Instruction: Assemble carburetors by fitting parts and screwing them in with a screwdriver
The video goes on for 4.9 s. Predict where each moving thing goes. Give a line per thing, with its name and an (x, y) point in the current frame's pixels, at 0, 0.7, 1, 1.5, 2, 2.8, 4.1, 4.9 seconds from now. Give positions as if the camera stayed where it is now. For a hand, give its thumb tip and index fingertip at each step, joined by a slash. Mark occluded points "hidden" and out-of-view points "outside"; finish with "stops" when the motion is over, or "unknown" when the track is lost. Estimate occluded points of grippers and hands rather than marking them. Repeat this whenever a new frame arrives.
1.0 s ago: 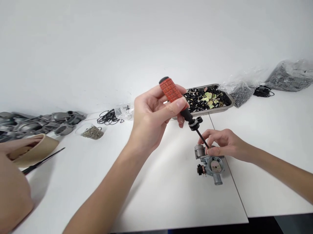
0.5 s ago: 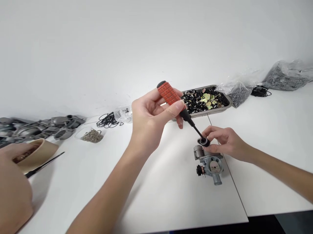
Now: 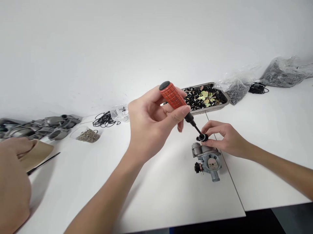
red-handled screwdriver: (181, 107) (178, 104) (179, 104) (176, 103) (170, 99) (196, 119) (186, 107) (188, 110)
black plastic ring cap with tab: (202, 137) (203, 135) (202, 135) (201, 135) (193, 137) stops
left hand: (191, 108)/(185, 98) (189, 104)/(183, 94) (188, 102)/(182, 94) (188, 101)/(180, 95) (182, 98)/(174, 92) (207, 118)/(199, 114) (192, 107)/(189, 102) (198, 112)/(194, 105)
right hand: (201, 143)/(203, 144) (201, 143)/(201, 140) (201, 143)/(200, 140) (201, 144)/(201, 138) (202, 136)/(201, 134) (208, 130)/(203, 130) (202, 138)/(201, 135) (202, 135)/(203, 136)

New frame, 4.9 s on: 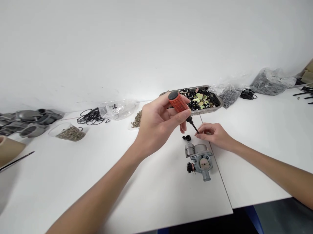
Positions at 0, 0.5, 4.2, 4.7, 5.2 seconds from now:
red-handled screwdriver: (183, 109) (181, 106) hidden hidden (232, 119)
left hand: (193, 112)/(190, 104) (194, 119)/(201, 109) unknown
right hand: (195, 135)/(197, 136) (200, 149)/(198, 146) (200, 187)/(189, 169) (197, 186)/(185, 167) (200, 181)/(187, 164)

